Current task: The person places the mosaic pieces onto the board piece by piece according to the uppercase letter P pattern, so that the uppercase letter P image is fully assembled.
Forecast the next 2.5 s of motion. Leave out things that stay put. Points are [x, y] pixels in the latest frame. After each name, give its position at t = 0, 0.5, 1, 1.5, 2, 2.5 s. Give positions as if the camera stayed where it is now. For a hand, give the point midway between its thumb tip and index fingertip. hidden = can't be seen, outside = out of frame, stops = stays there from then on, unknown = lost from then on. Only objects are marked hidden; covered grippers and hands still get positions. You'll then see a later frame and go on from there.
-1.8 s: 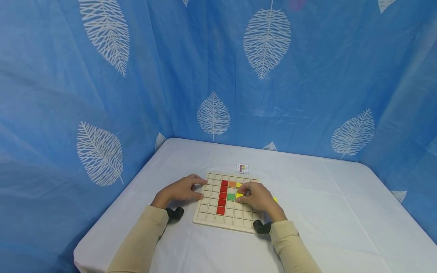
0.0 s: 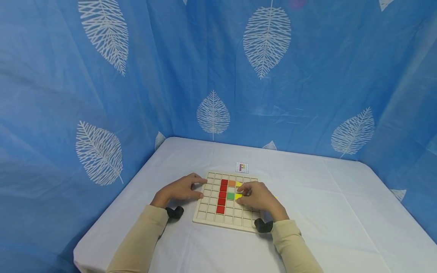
yellow mosaic piece: [275, 199] [275, 199] [275, 199] [274, 199] [264, 191] [241, 185]
right hand: [239, 198] [249, 187] [268, 193] [275, 202] [264, 192] [240, 187]

